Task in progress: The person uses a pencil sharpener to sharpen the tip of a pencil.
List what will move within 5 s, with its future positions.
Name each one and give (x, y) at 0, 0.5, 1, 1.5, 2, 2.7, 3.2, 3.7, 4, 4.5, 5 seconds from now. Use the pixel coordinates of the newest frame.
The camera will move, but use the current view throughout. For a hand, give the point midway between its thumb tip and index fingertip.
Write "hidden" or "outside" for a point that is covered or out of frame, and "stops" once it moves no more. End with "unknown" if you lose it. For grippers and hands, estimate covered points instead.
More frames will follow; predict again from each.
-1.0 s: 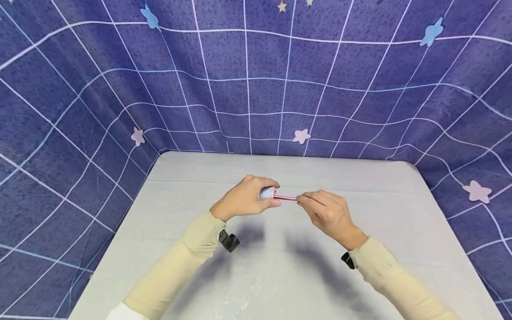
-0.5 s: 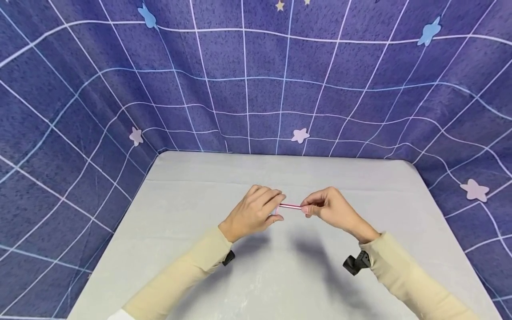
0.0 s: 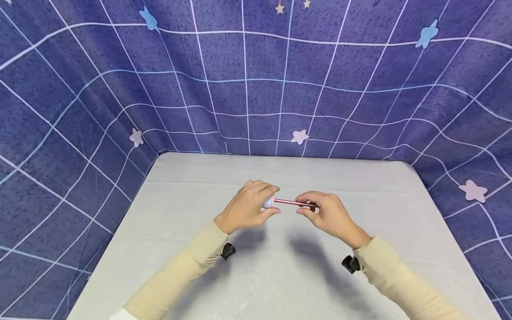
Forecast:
red striped pencil: (298, 204) (295, 204) (300, 207) (299, 202) (293, 200) (299, 208) (294, 202) (294, 204) (296, 208) (305, 213) (304, 213)
right hand: (291, 207) (291, 201) (293, 210) (292, 204) (288, 200) (290, 210) (288, 203) (288, 204) (289, 209) (294, 214) (296, 216)

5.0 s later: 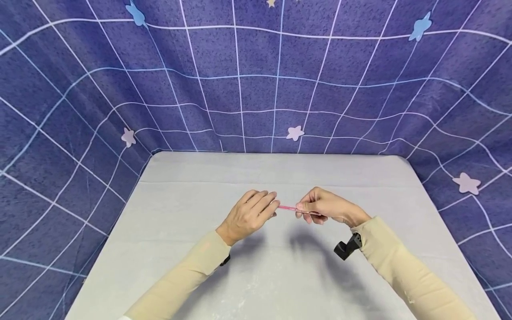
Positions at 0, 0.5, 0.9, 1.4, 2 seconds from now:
red striped pencil: (300, 211) (302, 211) (305, 208) (315, 203) (318, 213)
left hand: (272, 207) (258, 201) (257, 198) (252, 192) (250, 200)
right hand: (292, 214) (303, 216) (304, 213) (307, 206) (311, 213)

